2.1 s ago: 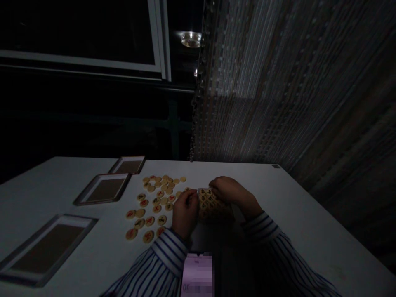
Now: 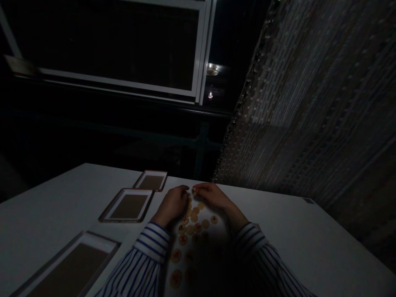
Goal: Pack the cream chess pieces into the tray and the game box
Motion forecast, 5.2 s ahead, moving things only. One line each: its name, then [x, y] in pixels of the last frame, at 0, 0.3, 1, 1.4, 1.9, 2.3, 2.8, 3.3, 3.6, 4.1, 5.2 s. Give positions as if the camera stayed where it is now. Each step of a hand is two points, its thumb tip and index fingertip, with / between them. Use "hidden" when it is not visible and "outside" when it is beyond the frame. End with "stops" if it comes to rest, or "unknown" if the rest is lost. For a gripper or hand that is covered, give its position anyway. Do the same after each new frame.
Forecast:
cream chess piece with black character: [194, 191] [194, 192] [192, 194] [197, 197] [196, 200] [196, 200] [196, 200] hidden hidden hidden hidden
cream round chess piece: hidden hidden hidden hidden hidden [201, 206] [201, 206] [199, 194] [199, 194] [198, 194] hidden
left hand: [187, 193]/[190, 188] [192, 190]/[195, 190] [187, 191]/[190, 192] [185, 189]/[186, 188] [185, 191]/[185, 189] [190, 194]/[190, 192] [191, 196]/[193, 192] [195, 195]/[197, 191] [197, 195]/[200, 195] [198, 193]/[196, 191] [199, 210]/[197, 209]
right hand: [195, 191]/[191, 190] [195, 189]/[191, 190] [192, 196]/[189, 192] [198, 199]/[199, 198] [203, 199]/[201, 195] [210, 208]/[205, 198] [208, 204]/[204, 203] [200, 196]/[195, 195] [201, 195]/[195, 194] [199, 199]/[195, 194] [210, 209]/[212, 206]

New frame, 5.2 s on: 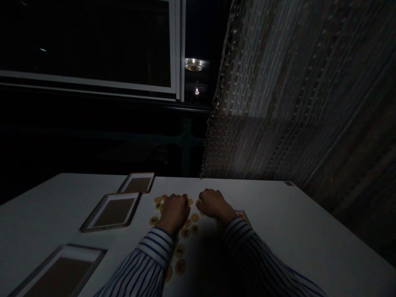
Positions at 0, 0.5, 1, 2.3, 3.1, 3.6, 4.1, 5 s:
cream chess piece with black character: hidden [186, 192] [187, 190] [195, 207] [195, 207] [195, 207] hidden hidden
cream chess piece with black character: hidden hidden hidden hidden hidden [185, 190] [184, 192] [187, 203]
left hand: [188, 206]/[187, 205] [185, 189]/[186, 190] [185, 188]/[188, 189] [188, 203]/[194, 197] [190, 203]/[193, 202] [186, 187]/[186, 187] [185, 190]/[186, 190] unknown
right hand: [199, 203]/[201, 200] [195, 192]/[191, 186] [186, 196]/[184, 189] [202, 197]/[201, 198] [202, 196]/[200, 194] [195, 191]/[191, 185] [185, 197]/[184, 190] [189, 205]/[190, 202]

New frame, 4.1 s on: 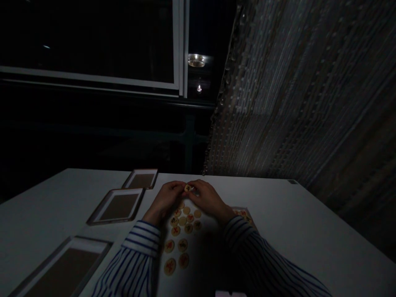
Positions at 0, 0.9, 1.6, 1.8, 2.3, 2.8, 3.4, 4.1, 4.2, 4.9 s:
cream chess piece with black character: [187, 188] [190, 200] [191, 200] [191, 200] hidden hidden hidden hidden hidden hidden
right hand: [188, 193]/[187, 187] [191, 202]/[192, 198] [197, 193]/[193, 187] [198, 190]/[193, 185] [188, 191]/[183, 185] [183, 192]/[179, 190] [183, 204]/[184, 199] [182, 206]/[183, 202] [183, 207]/[184, 201] [186, 205]/[187, 202]

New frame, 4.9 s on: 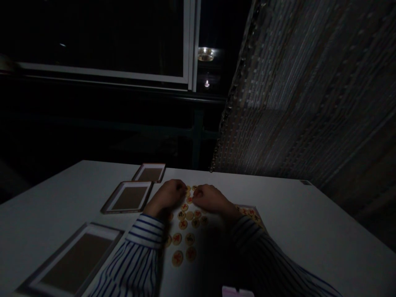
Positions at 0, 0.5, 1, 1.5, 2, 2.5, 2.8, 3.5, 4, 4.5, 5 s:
cream chess piece with black character: [187, 189] [194, 189] [193, 188] [192, 184] [198, 181] [208, 187] [216, 192] [239, 195] [242, 195] stops
left hand: [185, 189]/[187, 191] [196, 192]/[196, 190] [195, 191]/[195, 188] [194, 188]/[196, 184] [202, 184]/[201, 181] [212, 191]/[211, 186] [220, 194]/[219, 191] [245, 198]/[242, 193] [247, 194]/[241, 193] [244, 193]/[241, 192] [241, 196]/[239, 193]
right hand: [194, 200]/[194, 198] [198, 187]/[194, 189] [197, 187]/[194, 186] [202, 180]/[199, 180] [224, 184]/[220, 184] [241, 191]/[236, 191] [252, 189]/[245, 186] [260, 190]/[251, 186] [257, 193]/[248, 189] [248, 203]/[243, 192] [250, 203]/[243, 194]

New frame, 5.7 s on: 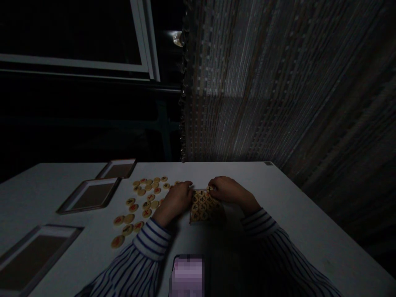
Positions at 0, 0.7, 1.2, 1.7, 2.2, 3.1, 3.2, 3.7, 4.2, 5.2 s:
left hand: [191, 189]/[193, 184] [193, 190]/[195, 186] [192, 190]/[194, 184] [193, 190]/[194, 184] [193, 190]/[194, 184] [185, 181]/[186, 175] [182, 180]/[183, 174] [130, 187]/[133, 185] [120, 193]/[125, 187] [119, 192]/[126, 187]
right hand: [212, 192]/[211, 190] [213, 194]/[212, 192] [213, 192]/[212, 193] [212, 192]/[210, 193] [211, 192]/[210, 193] [214, 175]/[209, 172] [214, 175]/[209, 172] [207, 176]/[202, 173] [163, 177]/[164, 175] [145, 190]/[149, 192]

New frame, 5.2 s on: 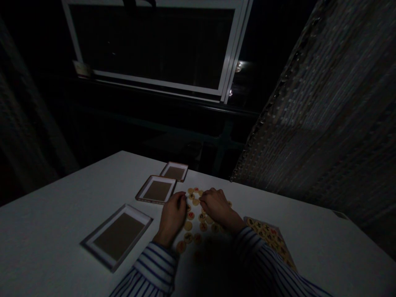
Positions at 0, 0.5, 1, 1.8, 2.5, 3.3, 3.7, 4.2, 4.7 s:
cream chess piece with red character: [201, 199] [198, 196] [195, 196] [197, 191] [196, 190] [196, 190] [196, 190] hidden hidden
left hand: [184, 197]/[187, 193] [188, 199]/[191, 194] [192, 198]/[195, 193] [183, 199]/[184, 195] [183, 201]/[184, 200] [184, 201]/[185, 207] [184, 199]/[186, 194] [190, 200]/[194, 193] [191, 197]/[193, 193]
right hand: [202, 201]/[202, 204] [201, 198]/[198, 198] [196, 196]/[192, 197] [201, 193]/[197, 193] [201, 196]/[197, 199] [196, 204]/[195, 202] [196, 201]/[194, 201] [195, 195]/[191, 199] [195, 193]/[193, 195]

